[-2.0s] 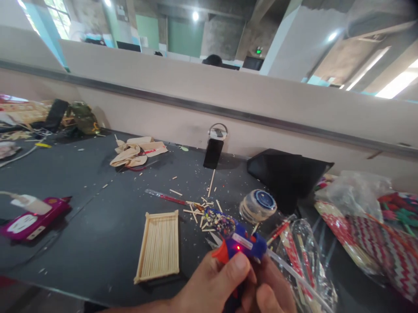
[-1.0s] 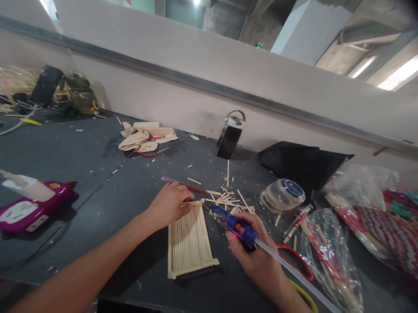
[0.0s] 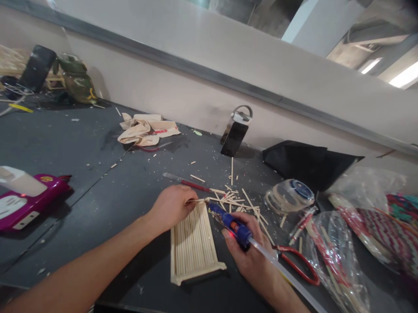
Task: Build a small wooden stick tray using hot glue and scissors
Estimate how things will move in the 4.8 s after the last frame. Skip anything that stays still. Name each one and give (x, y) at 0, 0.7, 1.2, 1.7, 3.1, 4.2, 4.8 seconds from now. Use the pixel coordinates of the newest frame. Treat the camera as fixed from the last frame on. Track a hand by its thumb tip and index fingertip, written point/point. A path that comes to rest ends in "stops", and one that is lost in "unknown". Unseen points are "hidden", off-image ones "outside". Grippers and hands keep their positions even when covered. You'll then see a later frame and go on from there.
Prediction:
blue hot glue gun: (234, 227) (250, 215) (240, 198) (238, 196) (237, 196) (243, 203) (237, 201)
right hand: (229, 230)/(231, 218) (241, 218)/(245, 207) (232, 190)/(237, 207) (232, 189)/(236, 202) (230, 190)/(236, 201) (237, 195)/(236, 206) (234, 191)/(230, 198)

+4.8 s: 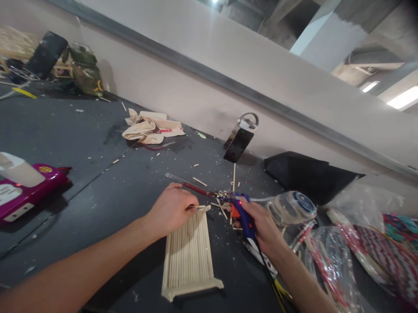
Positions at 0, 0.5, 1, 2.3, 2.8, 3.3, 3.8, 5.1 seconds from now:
blue hot glue gun: (240, 209) (273, 184) (307, 193) (318, 204) stops
wooden stick tray: (189, 252) (189, 252) (190, 252) (189, 252) (189, 252) (189, 252) (189, 252) (251, 216)
left hand: (194, 207)/(196, 214) (194, 207)/(196, 214) (194, 207)/(197, 214) (195, 207)/(197, 213) (195, 209)/(197, 213) (196, 208)/(197, 212) (198, 212)/(198, 204) (243, 171)/(232, 176)
right hand: (238, 198)/(233, 205) (270, 187)/(278, 174) (316, 197)/(312, 186) (261, 220)/(258, 205) (207, 214)/(201, 204) (206, 211)/(203, 208) (206, 214)/(202, 202) (279, 177)/(272, 177)

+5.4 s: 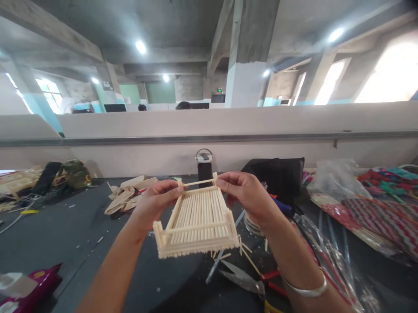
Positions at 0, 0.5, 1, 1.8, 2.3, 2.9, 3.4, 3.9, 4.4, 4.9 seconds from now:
wooden stick tray: (198, 218) (208, 212) (205, 212) (204, 215) (205, 217) (205, 219) (206, 219) (207, 223) stops

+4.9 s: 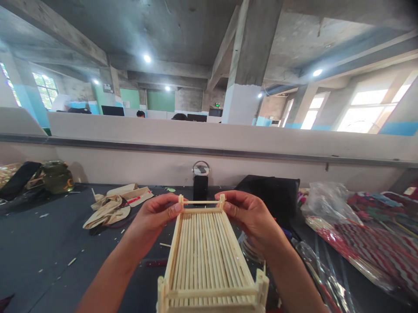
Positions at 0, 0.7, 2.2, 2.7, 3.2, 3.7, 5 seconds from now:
wooden stick tray: (206, 256) (204, 255) (201, 246) (200, 239) (203, 242) (204, 242) (181, 284)
left hand: (184, 205)/(186, 205) (184, 205)/(184, 206) (183, 202)/(183, 204) (180, 203)/(183, 204) (182, 204)/(184, 204) (182, 204)/(184, 205) (173, 236)/(171, 240)
right hand: (220, 203)/(217, 198) (219, 206)/(219, 204) (219, 203)/(219, 198) (220, 201)/(216, 202) (219, 202)/(217, 204) (218, 202)/(214, 203) (229, 224)/(224, 222)

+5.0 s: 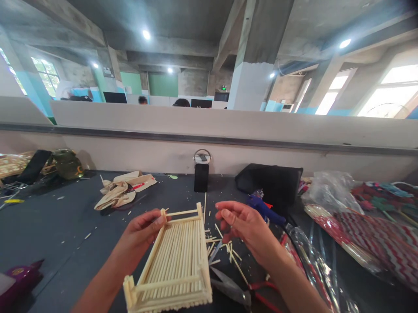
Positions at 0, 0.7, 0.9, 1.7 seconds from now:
wooden stick tray: (176, 258) (167, 265) (163, 271) (173, 281)
left hand: (169, 219)/(168, 222) (167, 234)/(167, 232) (165, 235)/(166, 238) (166, 238)/(169, 239)
right hand: (221, 210)/(218, 208) (231, 248)/(240, 270) (224, 234)/(235, 257) (207, 219)/(210, 236)

